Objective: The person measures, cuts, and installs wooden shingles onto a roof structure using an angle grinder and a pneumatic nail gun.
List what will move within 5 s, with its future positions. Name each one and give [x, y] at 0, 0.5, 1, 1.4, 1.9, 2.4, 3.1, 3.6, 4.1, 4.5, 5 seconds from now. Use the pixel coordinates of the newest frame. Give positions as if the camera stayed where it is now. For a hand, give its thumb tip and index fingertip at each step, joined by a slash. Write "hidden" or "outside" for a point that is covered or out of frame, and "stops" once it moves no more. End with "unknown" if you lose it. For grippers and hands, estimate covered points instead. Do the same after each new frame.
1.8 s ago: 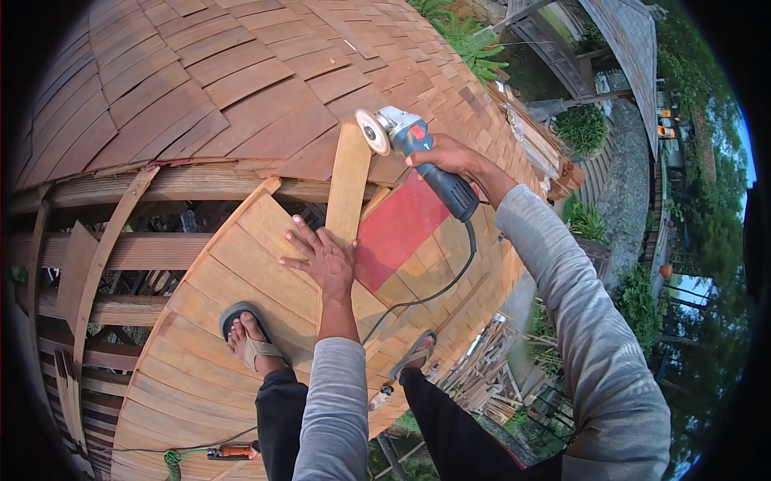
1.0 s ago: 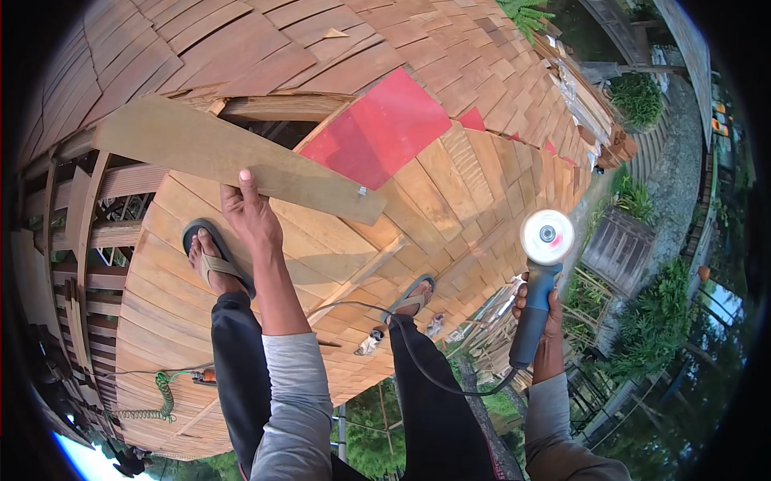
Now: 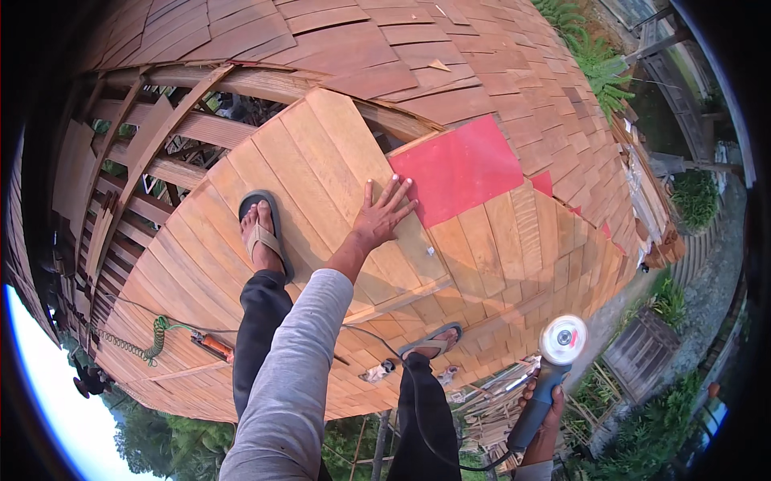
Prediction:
blue angle grinder: [547, 382] [528, 374] [522, 372] [520, 367] [511, 341] [523, 363] [513, 354] [514, 254] [449, 91] [445, 89] [438, 88]
wooden shingle with white sticker: [381, 183] [384, 182] [386, 177] [382, 178] [379, 173] [381, 172] [339, 146] [339, 128] [355, 127] stops
left hand: [396, 236]/[416, 199] [407, 225]/[413, 211] [402, 231]/[416, 212] [397, 213]/[384, 153] [387, 197]/[345, 141] [402, 173]/[339, 140] [357, 136]/[299, 103] [367, 141]/[324, 101] [368, 159]/[332, 114] unknown
right hand: [561, 386]/[538, 371] [540, 378]/[518, 365] [533, 376]/[512, 363] [531, 374]/[511, 357] [520, 350]/[500, 333] [527, 375]/[512, 350] [521, 360]/[506, 342] [555, 247]/[508, 246] [433, 101]/[442, 95] [429, 99]/[440, 96] [422, 96]/[434, 96]

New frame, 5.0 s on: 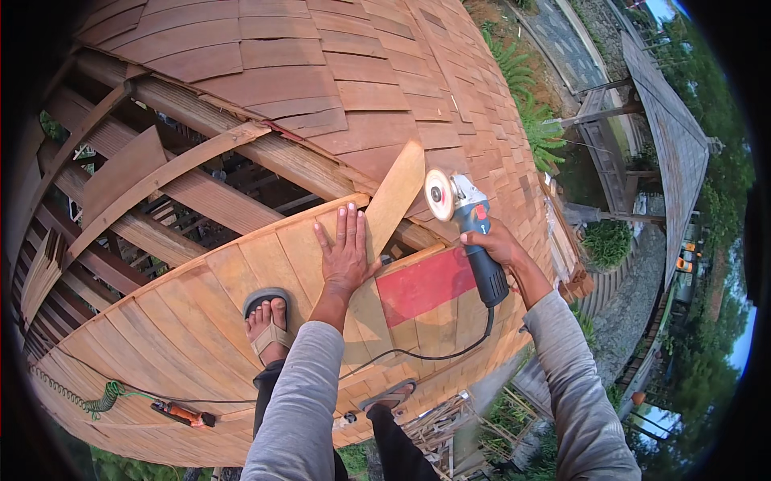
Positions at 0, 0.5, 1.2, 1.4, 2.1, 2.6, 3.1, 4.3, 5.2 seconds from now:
blue angle grinder: [475, 228] [474, 218] [473, 217] [473, 216] [475, 201] [475, 200] [479, 205] [497, 432] [482, 425]
wooden shingle with white sticker: [377, 227] [379, 226] [380, 224] [380, 224] [381, 224] [383, 224] [381, 226] [351, 260] [354, 286]
right hand: [463, 236]/[465, 230] [461, 225]/[465, 220] [461, 225]/[463, 217] [461, 223]/[463, 215] [463, 207]/[466, 201] [462, 208]/[465, 203] [491, 185]/[471, 201] [507, 435]/[492, 420] [491, 429]/[473, 416]

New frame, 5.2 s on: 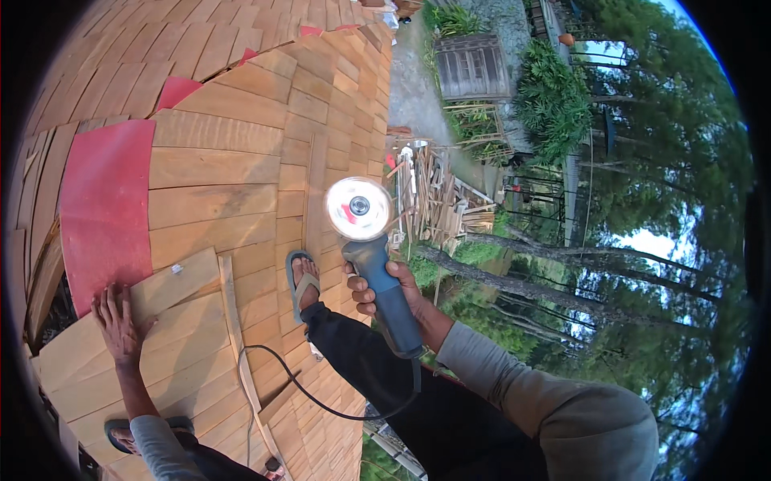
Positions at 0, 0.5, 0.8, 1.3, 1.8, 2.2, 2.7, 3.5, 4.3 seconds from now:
blue angle grinder: [375, 267] [373, 279] [389, 275] [378, 272] [399, 328] [332, 439] [221, 451] [228, 457] [339, 252]
wooden shingle with white sticker: [130, 307] [126, 301] [123, 291] [115, 288] [110, 296] stops
left hand: [146, 321]/[121, 282] [134, 313]/[122, 276] [152, 296]/[138, 263] [170, 324]/[146, 291] outside outside unknown
right hand: [394, 260]/[350, 267] [390, 272]/[348, 279] [402, 269]/[361, 276] [397, 251]/[352, 261] [394, 258]/[334, 274] [314, 350]/[273, 360] [246, 426]/[240, 411] [236, 445]/[233, 444] [334, 248]/[328, 254]

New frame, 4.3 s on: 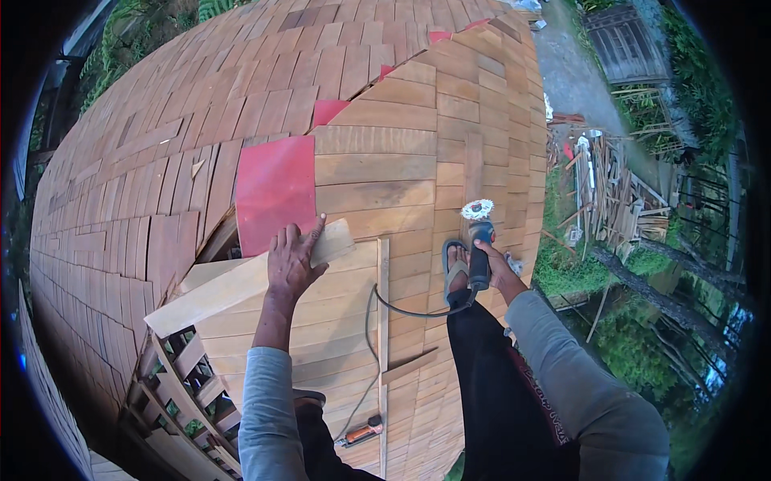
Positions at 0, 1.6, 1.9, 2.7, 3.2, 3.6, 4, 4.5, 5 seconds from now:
blue angle grinder: [479, 244] [458, 214] [460, 211] [486, 199] [397, 246] [397, 246] [397, 246] [397, 246] [441, 209]
plain pale wooden shingle: [253, 277] [287, 240] [284, 239] [270, 225] [263, 230] [269, 225] [268, 229] [260, 238] [251, 262]
left hand: [322, 266]/[322, 213] [347, 242]/[350, 215] [348, 246]/[352, 219] [327, 243]/[316, 214] [317, 238]/[317, 215] [319, 232]/[317, 210] [317, 235]/[315, 212] [311, 233]/[312, 219] [296, 258]/[278, 260]
right hand: [476, 240]/[471, 244] [452, 214]/[459, 210] [452, 213]/[459, 211] [468, 217]/[478, 212] [208, 248]/[207, 240] [202, 254]/[201, 244] [206, 241]/[210, 236] [450, 218]/[460, 219] [462, 210]/[465, 209]

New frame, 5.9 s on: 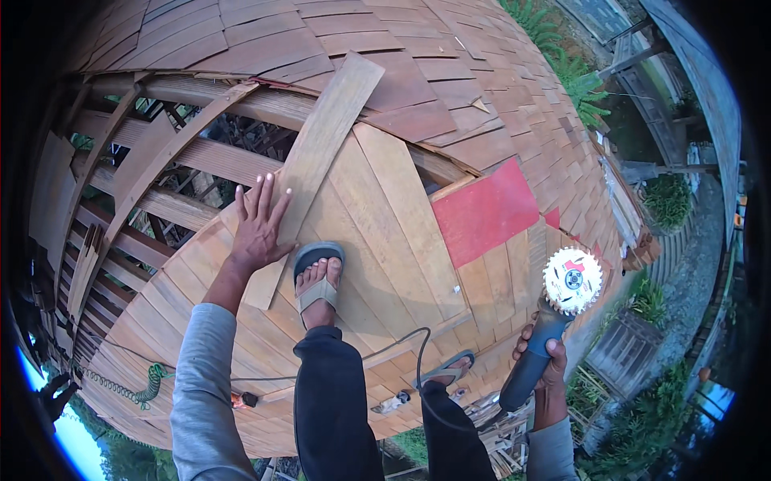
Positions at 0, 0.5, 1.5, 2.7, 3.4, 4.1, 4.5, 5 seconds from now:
blue angle grinder: [546, 334] [552, 268] [409, 54] [403, 57] [410, 59] [408, 49] [407, 43] [404, 40]
plain pale wooden shingle: [307, 168] [330, 139] [357, 132] [357, 134] [359, 139] stops
left hand: [298, 243]/[286, 193] [338, 185]/[315, 142] [351, 181]/[318, 152] stops
right hand: [554, 339]/[537, 316] [574, 279]/[543, 263] [431, 88]/[440, 86] [419, 87]/[427, 84] [424, 85]/[431, 83] [417, 70]/[424, 69] [411, 59]/[418, 59] [405, 53]/[413, 54]

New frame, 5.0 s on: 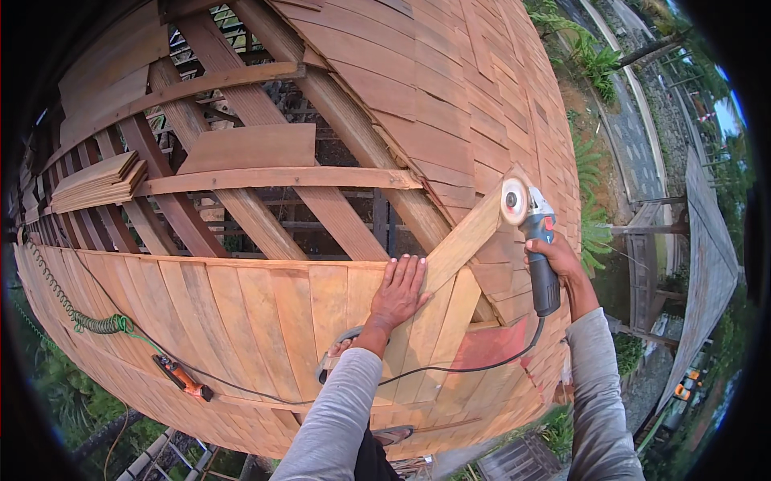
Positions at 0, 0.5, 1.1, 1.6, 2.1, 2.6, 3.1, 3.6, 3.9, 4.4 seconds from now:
blue angle grinder: [538, 240] [547, 248] [508, 408] [461, 436] [459, 426] [446, 425] stops
plain pale wooden shingle: [443, 261] [438, 263] [415, 239] [407, 239] [409, 224] [400, 238] [402, 253] [425, 266] stops
left hand: [431, 293]/[421, 259] [428, 294]/[418, 259] [417, 281]/[408, 247] [408, 271]/[404, 237] [403, 255]/[395, 212] [404, 261]/[396, 221] [420, 278]/[409, 233] [362, 316]/[328, 288] [234, 422]/[210, 418] [190, 379]/[185, 377]
right hand: [529, 242]/[529, 239] [562, 239]/[539, 246] [517, 417]/[503, 400] [464, 439]/[455, 432] [459, 428]/[455, 419] [434, 419]/[436, 426] [433, 420]/[431, 431] [444, 439]/[457, 432] [451, 431]/[464, 419] [421, 417]/[430, 397]

